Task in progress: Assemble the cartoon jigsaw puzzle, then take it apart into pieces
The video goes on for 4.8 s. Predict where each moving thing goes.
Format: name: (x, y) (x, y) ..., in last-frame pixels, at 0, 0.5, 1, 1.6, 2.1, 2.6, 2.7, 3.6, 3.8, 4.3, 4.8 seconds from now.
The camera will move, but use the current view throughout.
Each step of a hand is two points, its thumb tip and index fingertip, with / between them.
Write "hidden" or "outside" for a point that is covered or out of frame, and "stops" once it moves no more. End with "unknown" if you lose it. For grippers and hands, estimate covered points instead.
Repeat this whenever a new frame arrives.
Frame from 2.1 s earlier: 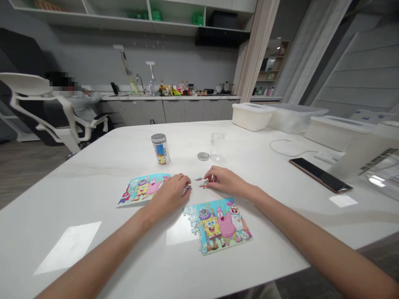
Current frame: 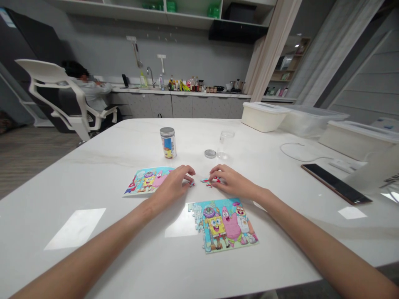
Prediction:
red and cream puzzle piece: (209, 185) (209, 185) (209, 185) (210, 186) (203, 189) (202, 190) (202, 190) stops
left hand: (186, 183)/(193, 178) (185, 182)/(194, 179) (190, 183)/(195, 181) (204, 194)/(212, 191) (200, 191)/(204, 192) (201, 193)/(202, 192) (202, 192)/(202, 192) (196, 185)/(198, 189) (195, 184)/(198, 189) (198, 189)/(201, 192) (200, 191)/(199, 193)
right hand: (213, 184)/(209, 184) (216, 182)/(210, 181) (215, 185)/(210, 181) (223, 182)/(217, 177) (221, 182)/(217, 177) (220, 181)/(220, 179) stops

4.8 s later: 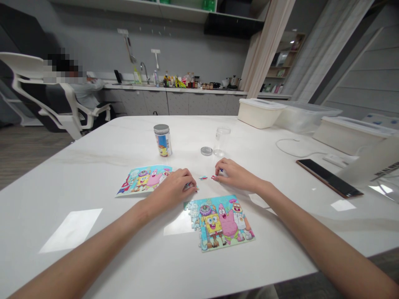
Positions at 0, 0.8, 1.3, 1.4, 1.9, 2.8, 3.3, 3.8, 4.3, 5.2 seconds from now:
turquoise puzzle piece with red stripe: (203, 178) (203, 178) (208, 180) (208, 180) (208, 180) (208, 184) (210, 181) (208, 180) (208, 182) (206, 187)
left hand: (196, 188)/(195, 190) (187, 181)/(188, 184) (184, 179)/(182, 182) (184, 179)/(181, 183) (179, 182)/(176, 185) (185, 186)/(184, 187) (188, 185)/(187, 189) (186, 187)/(187, 190) stops
right hand: (215, 178)/(216, 177) (207, 181)/(202, 179) (220, 179)/(216, 177) (220, 178)/(218, 179) (217, 179)/(218, 180) (212, 182)/(210, 184) (228, 170)/(223, 168) (214, 181)/(209, 179) (214, 183)/(209, 183) (209, 188)/(210, 185)

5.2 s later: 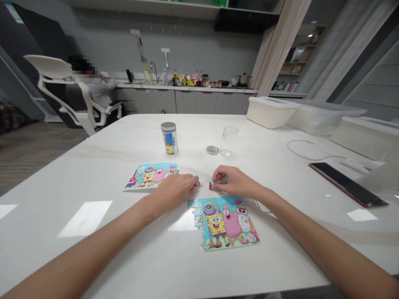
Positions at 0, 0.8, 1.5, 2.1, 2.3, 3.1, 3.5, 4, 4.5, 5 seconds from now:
turquoise puzzle piece with red stripe: (211, 186) (207, 179) (206, 180) (206, 185) (206, 186) (205, 188) (187, 215) (188, 215) (191, 218) (193, 216)
left hand: (191, 187)/(192, 189) (204, 178)/(203, 183) (207, 189)/(203, 192) (203, 187)/(204, 189) (204, 186)/(204, 190) (203, 187)/(203, 193) (185, 212)/(184, 214) (186, 213)/(184, 216) (189, 217)/(186, 219) (189, 213)/(188, 213)
right hand: (214, 187)/(214, 184) (204, 188)/(208, 184) (206, 178)/(205, 179) (206, 182)/(207, 177) (206, 182)/(208, 178) (205, 183)/(206, 182) (207, 208)/(206, 211) (209, 215)/(202, 219) (210, 216)/(204, 222) (210, 216)/(205, 223)

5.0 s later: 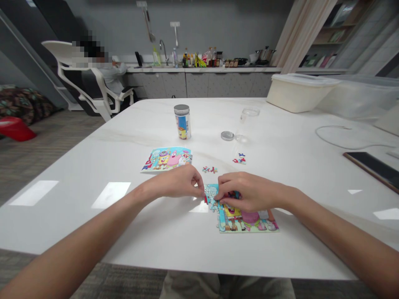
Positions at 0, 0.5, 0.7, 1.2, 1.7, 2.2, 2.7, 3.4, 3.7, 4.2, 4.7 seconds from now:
puzzle piece with red ring pattern: (236, 160) (236, 160) (236, 160) (236, 160) (236, 160) (236, 160) (236, 160) (228, 166) (224, 167) stops
red and light blue puzzle piece: (243, 161) (243, 161) (243, 161) (243, 161) (243, 161) (243, 161) (241, 161) (233, 166) (229, 169) stops
dark blue and red puzzle piece: (242, 155) (242, 155) (242, 155) (242, 155) (242, 155) (242, 155) (237, 158) (232, 162) (229, 162) (232, 162) (233, 163)
left hand: (203, 196)/(202, 197) (197, 201)/(204, 208) (197, 203)/(200, 212) (203, 199)/(200, 210) (200, 199)/(199, 209) (201, 199)/(200, 188) (207, 199)/(205, 177) (201, 174)/(200, 173) (202, 174)/(200, 172) stops
right hand: (224, 201)/(219, 206) (224, 200)/(218, 206) (224, 200)/(220, 207) (225, 200)/(220, 207) (225, 200)/(220, 207) (224, 192)/(210, 189) (235, 163)/(231, 156) (236, 164)/(224, 165) (232, 164)/(223, 164) (233, 162)/(227, 166) (233, 165)/(226, 166)

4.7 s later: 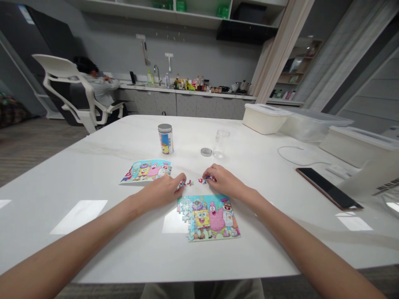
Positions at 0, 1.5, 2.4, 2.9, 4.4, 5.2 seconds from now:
left hand: (182, 186)/(182, 183) (189, 181)/(183, 185) (187, 174)/(184, 175) (189, 181)/(187, 176) (186, 184)/(187, 179) (188, 182)/(188, 176)
right hand: (210, 179)/(204, 179) (206, 180)/(203, 180) (206, 179)/(203, 175) (206, 177)/(202, 175) (206, 173)/(205, 170) (214, 168)/(216, 165)

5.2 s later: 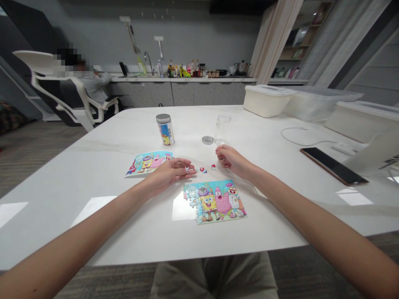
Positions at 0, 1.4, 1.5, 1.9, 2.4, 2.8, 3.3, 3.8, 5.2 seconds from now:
blue, white and red patterned puzzle piece: (187, 169) hidden hidden hidden hidden (190, 171) hidden hidden (181, 174)
left hand: (191, 171)/(191, 165) (194, 172)/(191, 169) (195, 173)/(191, 171) (195, 173)/(190, 173) (194, 174)/(190, 171) (191, 172)/(193, 169) (193, 173)/(192, 167) (193, 168)/(187, 170) (184, 183)/(188, 176)
right hand: (217, 156)/(218, 152) (207, 158)/(208, 159) (207, 161)/(206, 159) (207, 166)/(204, 162) (207, 166)/(206, 159) (214, 165)/(211, 167) (212, 164)/(209, 161) (211, 154)/(219, 165) (220, 166)/(210, 158)

